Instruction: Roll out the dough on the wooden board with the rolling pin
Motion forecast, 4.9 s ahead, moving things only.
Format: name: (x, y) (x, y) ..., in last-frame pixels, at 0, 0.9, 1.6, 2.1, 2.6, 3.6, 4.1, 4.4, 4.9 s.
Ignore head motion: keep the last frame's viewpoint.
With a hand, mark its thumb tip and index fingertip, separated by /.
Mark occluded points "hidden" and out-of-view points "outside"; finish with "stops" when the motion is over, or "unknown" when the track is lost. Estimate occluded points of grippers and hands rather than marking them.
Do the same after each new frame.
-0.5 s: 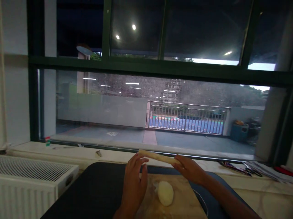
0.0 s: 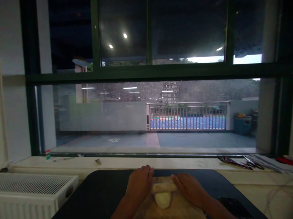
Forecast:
wooden rolling pin: (163, 187) (162, 196) (161, 212) (162, 201) (160, 185) (162, 198) (162, 196) (162, 195) (161, 193)
left hand: (152, 168)/(151, 173) (149, 184)/(153, 178) (147, 196)/(152, 185) (150, 183)/(153, 177) (149, 174)/(151, 173) (151, 191)/(153, 179) unknown

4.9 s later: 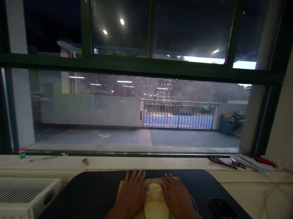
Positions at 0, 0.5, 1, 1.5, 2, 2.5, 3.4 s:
wooden rolling pin: (155, 196) (152, 185) (157, 202) (156, 192) (157, 200) (158, 198) (160, 206)
right hand: (163, 183)/(160, 179) (158, 166)/(159, 171) (171, 190)/(169, 191) (164, 174)/(163, 179) (165, 175)/(168, 187) (164, 173)/(165, 178) (166, 178)/(166, 187)

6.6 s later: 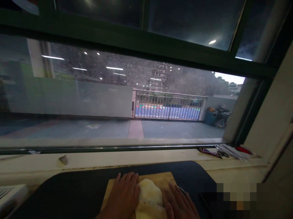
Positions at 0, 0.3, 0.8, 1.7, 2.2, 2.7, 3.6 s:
wooden rolling pin: (151, 209) (151, 197) (150, 195) (150, 180) (150, 175) (148, 184) (141, 183)
pale dough: (151, 201) (149, 202) (150, 204) (150, 197) (151, 192) (145, 204) (140, 202)
left hand: (136, 186)/(140, 180) (137, 177)/(138, 178) (137, 176)/(138, 179) (139, 164)/(138, 171) (136, 167)/(137, 172) (132, 172)/(133, 177) (126, 169)/(125, 182)

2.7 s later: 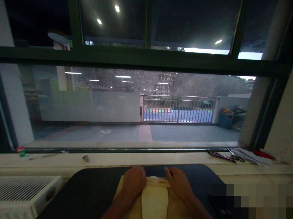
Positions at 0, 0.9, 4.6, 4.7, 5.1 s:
wooden rolling pin: (157, 182) (150, 181) (149, 184) (149, 187) (149, 198)
pale dough: (155, 200) (150, 198) (151, 197) (150, 199) (149, 204)
left hand: (142, 171)/(143, 176) (137, 168)/(136, 179) (139, 176)/(143, 170) (140, 176)/(143, 170) (138, 195)/(141, 182)

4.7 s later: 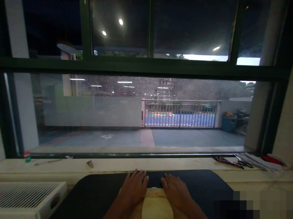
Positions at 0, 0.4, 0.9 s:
wooden rolling pin: (156, 193) (156, 205) outside
pale dough: (157, 206) (157, 211) (158, 218)
left hand: (146, 181)/(148, 175) (145, 201)/(148, 187) outside/(149, 204)
right hand: (164, 180)/(162, 180) (165, 203)/(163, 189) outside/(169, 203)

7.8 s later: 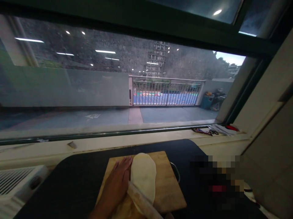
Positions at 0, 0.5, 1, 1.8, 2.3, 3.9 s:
wooden rolling pin: (143, 203) (146, 191) (147, 187) (144, 173) (145, 179) (146, 178)
pale dough: (143, 181) (144, 181) (144, 179) (144, 174) (144, 174) (146, 173)

